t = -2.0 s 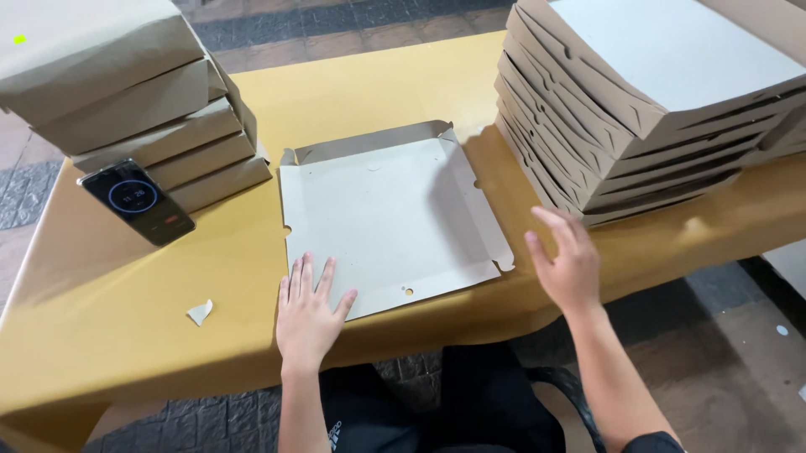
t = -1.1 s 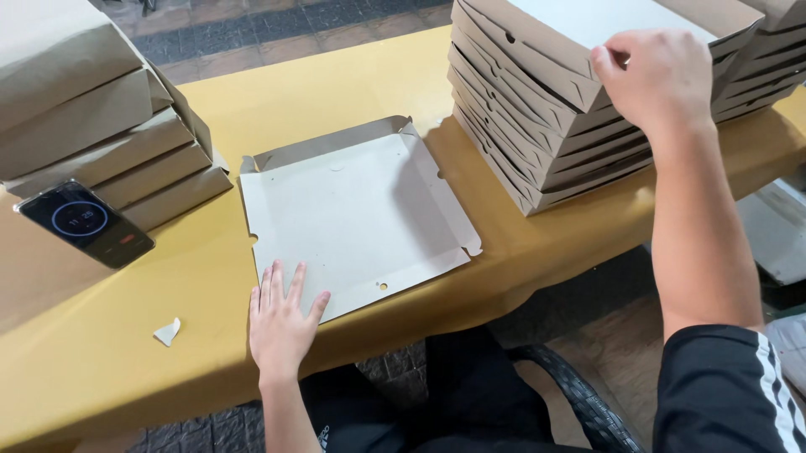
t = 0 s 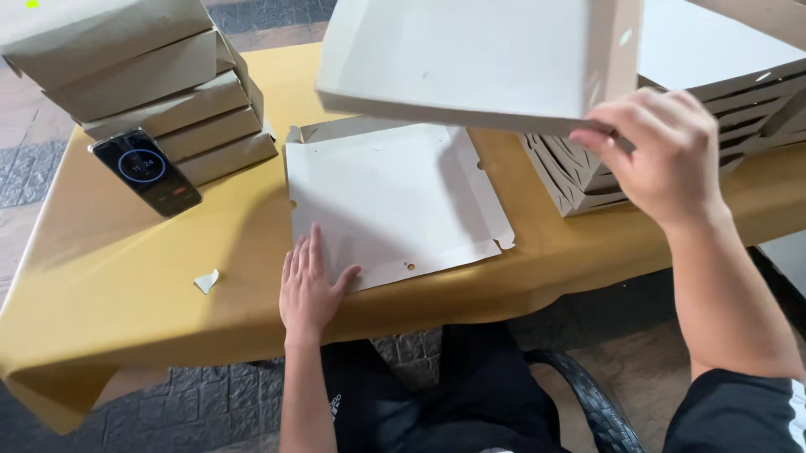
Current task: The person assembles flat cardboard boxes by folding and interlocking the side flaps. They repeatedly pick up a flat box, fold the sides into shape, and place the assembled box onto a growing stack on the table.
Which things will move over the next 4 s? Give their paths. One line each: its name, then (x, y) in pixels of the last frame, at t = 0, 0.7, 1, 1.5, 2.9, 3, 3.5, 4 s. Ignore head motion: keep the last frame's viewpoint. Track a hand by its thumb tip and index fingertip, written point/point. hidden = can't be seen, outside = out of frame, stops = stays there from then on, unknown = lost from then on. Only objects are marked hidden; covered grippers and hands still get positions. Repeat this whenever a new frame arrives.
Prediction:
brown cardboard box tray with white inside: (472, 48) (395, 183) (388, 189) (387, 190) (386, 191) (386, 191) (386, 195) (388, 197)
left hand: (357, 265)/(314, 226) (348, 274)/(328, 268) (347, 274)/(322, 275) (373, 265)/(354, 253) (413, 244)/(408, 231) (376, 243)/(375, 234) (311, 258)/(313, 263) (318, 252)/(313, 259)
right hand: (570, 133)/(595, 119) (489, 231)/(489, 224) (482, 247)/(483, 235) (490, 230)/(491, 208) (497, 225)/(492, 210) (488, 221)/(487, 207) (342, 282)/(335, 263) (334, 278)/(333, 272)

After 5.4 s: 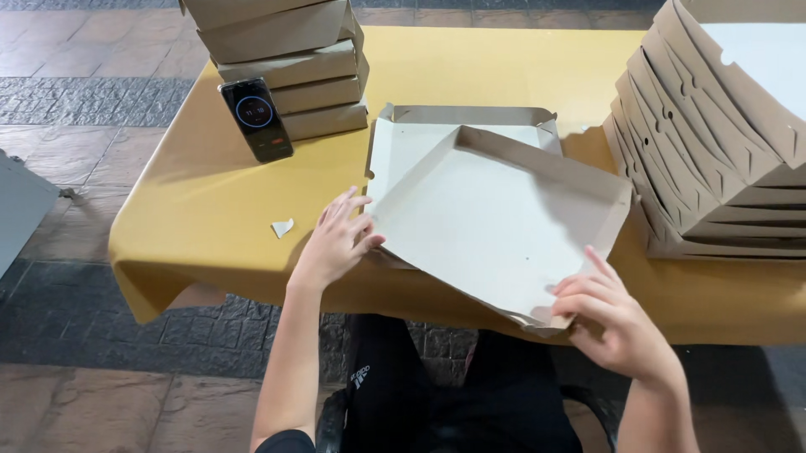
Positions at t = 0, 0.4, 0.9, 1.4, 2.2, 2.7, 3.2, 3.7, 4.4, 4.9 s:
brown cardboard box tray with white inside: (497, 226) (507, 218) (475, 227) (477, 210) (476, 181) (476, 181) (479, 181) (477, 183) stops
left hand: (385, 238)/(369, 246) (384, 290)/(393, 290) (446, 336)/(443, 333) (517, 323)/(513, 313) (560, 253)/(559, 246) (557, 245)/(558, 235) (446, 220)/(448, 219) (383, 229)/(390, 235) (391, 236)/(389, 229) (390, 216)/(389, 216)
right hand: (561, 320)/(553, 318) (630, 282)/(622, 266) (616, 226)/(622, 210) (593, 228)/(589, 217) (569, 239)/(580, 219) (579, 235)/(585, 213) (548, 245)/(552, 228) (409, 256)/(404, 245) (403, 248)/(396, 245) (405, 263)/(402, 247)

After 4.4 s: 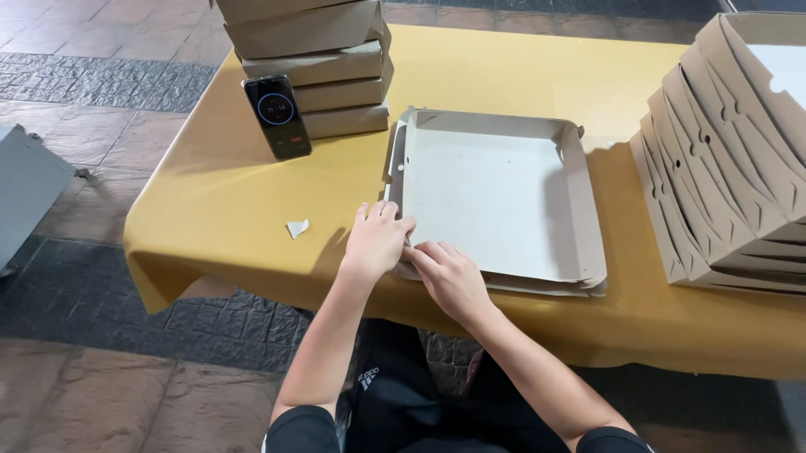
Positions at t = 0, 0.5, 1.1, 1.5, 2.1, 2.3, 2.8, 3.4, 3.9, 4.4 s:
brown cardboard box tray with white inside: (495, 199) (495, 201) (496, 203) (498, 206) (505, 208) (514, 214) stops
brown cardboard box tray with white inside: (774, 82) (774, 82) (774, 82) (774, 82) (774, 82) (774, 82) outside outside (701, 108) (531, 176)
left hand: (405, 246)/(403, 239) (407, 227)/(405, 227) (452, 256)/(432, 237) (450, 256)/(425, 228) (449, 258)/(427, 230) (471, 264)/(459, 239) (516, 281)/(510, 263) (514, 282)/(509, 263) (512, 282)/(505, 267) (500, 287)/(496, 276)
right hand: (418, 261)/(411, 258) (420, 278)/(417, 261) (555, 261)/(563, 243) (556, 280)/(567, 255) (600, 282)/(611, 258) (734, 259)/(762, 242) outside outside (761, 244)/(778, 230) (605, 266)/(606, 255)

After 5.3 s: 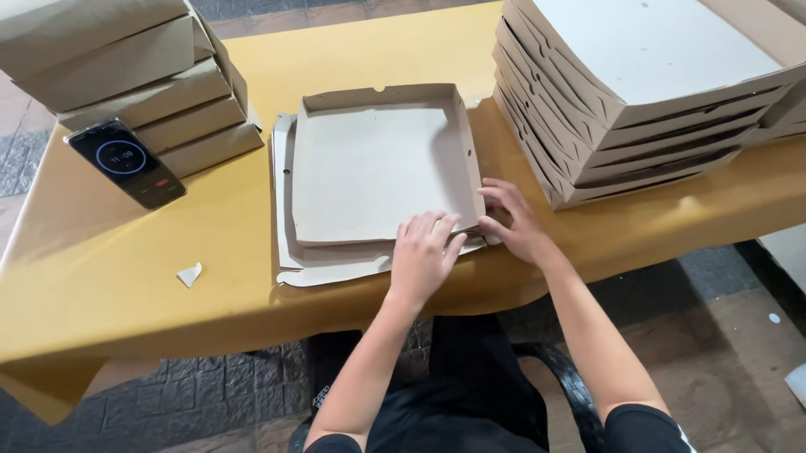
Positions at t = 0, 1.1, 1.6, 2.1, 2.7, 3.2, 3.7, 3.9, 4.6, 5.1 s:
brown cardboard box tray with white inside: (380, 166) (370, 181) (356, 189) (354, 193) (358, 193) (361, 200) (385, 221) (393, 225) (386, 214) (361, 229)
left hand: (463, 237)/(457, 220) (468, 227)/(454, 232) (330, 241)/(333, 238) (275, 253)/(284, 249) (285, 247)/(295, 248) (282, 241)/(282, 239) (293, 237)/(292, 234) (275, 248)/(290, 241) (324, 294)/(326, 294) (393, 329)/(385, 322)
right hand: (477, 221)/(476, 192) (483, 219)/(473, 200) (412, 253)/(403, 234) (302, 281)/(294, 265) (309, 271)/(300, 269) (323, 284)/(309, 282) (422, 316)/(402, 325) (466, 300)/(463, 309) (517, 213)/(512, 198) (508, 191)/(509, 182)

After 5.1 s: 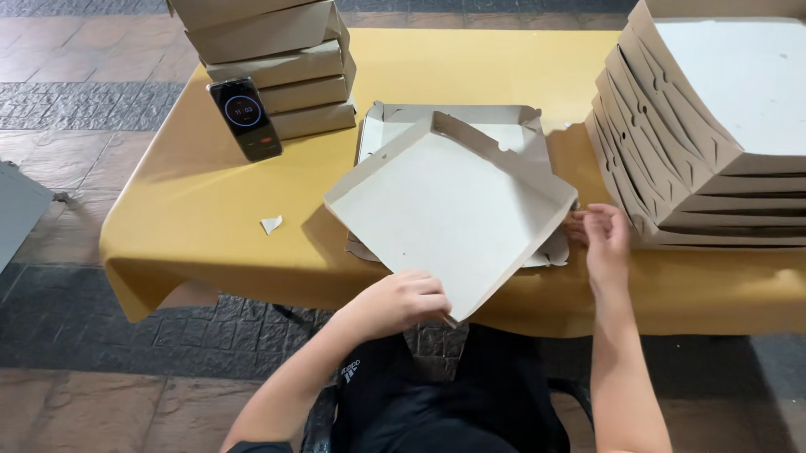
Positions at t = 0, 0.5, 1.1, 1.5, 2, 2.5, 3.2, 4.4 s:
brown cardboard box tray with white inside: (450, 214) (460, 182) (462, 175) (458, 171) (457, 173) (454, 176) (458, 177) (448, 183)
left hand: (449, 318)/(443, 310) (528, 266)/(525, 261) (538, 247)/(537, 241) (535, 245)/(535, 238) (531, 238)/(534, 229) (535, 239)/(535, 234) (503, 238)/(501, 231) (363, 223)/(365, 225)
right hand: (591, 216)/(594, 208) (566, 223)/(561, 216) (554, 231)/(553, 208) (545, 239)/(548, 209) (544, 236)/(548, 206) (544, 236)/(549, 208) (566, 240)/(553, 219) (372, 243)/(367, 234)

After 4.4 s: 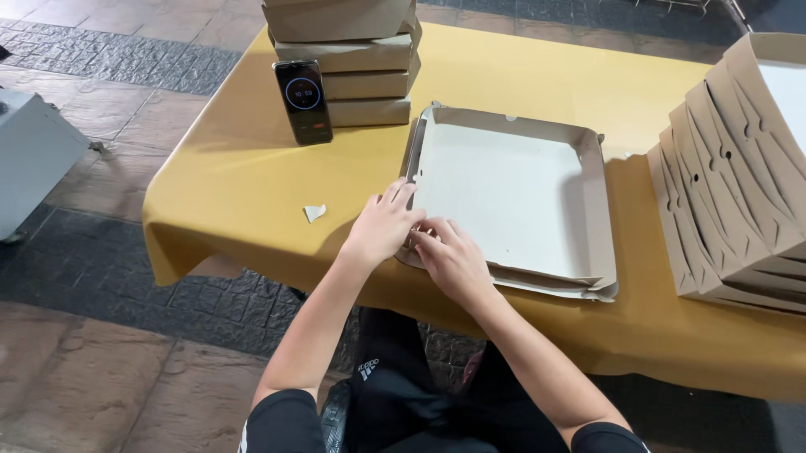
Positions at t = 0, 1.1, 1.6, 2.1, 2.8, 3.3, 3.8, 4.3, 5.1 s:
brown cardboard box tray with white inside: (508, 199) (511, 202) (511, 200) (517, 200) (536, 207) stops
brown cardboard box tray with spotted white inside: (783, 113) (783, 113) (783, 113) (783, 113) outside outside outside outside outside
left hand: (411, 225)/(413, 227) (450, 259)/(442, 231) (450, 258)/(446, 230) (453, 257)/(448, 231) (460, 260)/(459, 240) (505, 294)/(513, 274) (510, 302)/(520, 281) (509, 303)/(520, 283) (499, 302)/(511, 283)
right hand: (420, 248)/(416, 238) (565, 281)/(574, 254) (564, 285)/(567, 254) (593, 283)/(598, 262) outside outside outside outside outside

